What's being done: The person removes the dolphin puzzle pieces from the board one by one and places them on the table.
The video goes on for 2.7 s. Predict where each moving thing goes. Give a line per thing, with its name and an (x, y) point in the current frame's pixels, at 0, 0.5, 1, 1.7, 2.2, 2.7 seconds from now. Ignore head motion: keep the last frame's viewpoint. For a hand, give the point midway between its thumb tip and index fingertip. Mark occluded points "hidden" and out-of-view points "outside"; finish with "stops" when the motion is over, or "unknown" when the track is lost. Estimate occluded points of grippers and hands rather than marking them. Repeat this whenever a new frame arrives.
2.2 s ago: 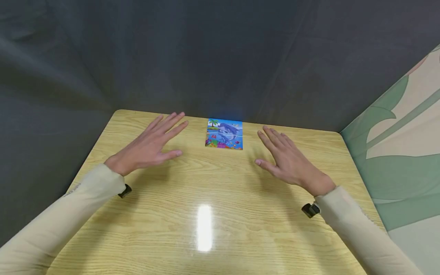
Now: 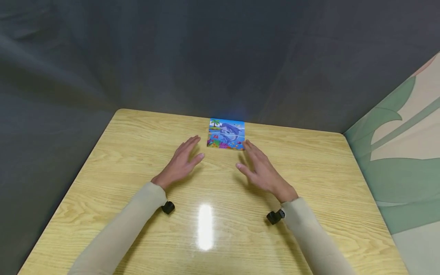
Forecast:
left hand: (207, 145) (213, 143) (218, 139) stops
right hand: (245, 152) (241, 151) (236, 149) (228, 142) (228, 135) (224, 128)

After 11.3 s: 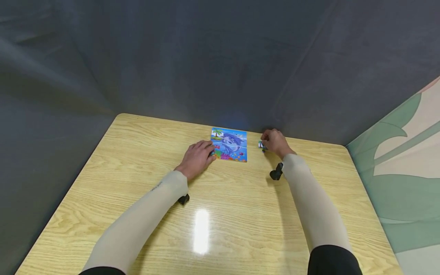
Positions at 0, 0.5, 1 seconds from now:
right hand: (267, 140) (261, 139) (246, 137)

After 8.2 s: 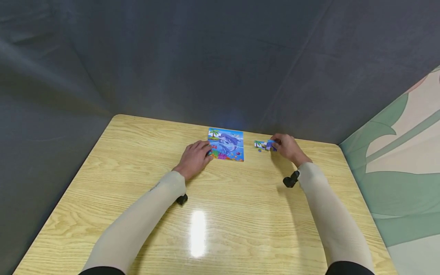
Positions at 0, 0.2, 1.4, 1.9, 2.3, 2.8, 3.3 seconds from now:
right hand: (276, 143) (276, 144) (279, 145) (275, 142) (262, 138) (249, 140) (240, 142)

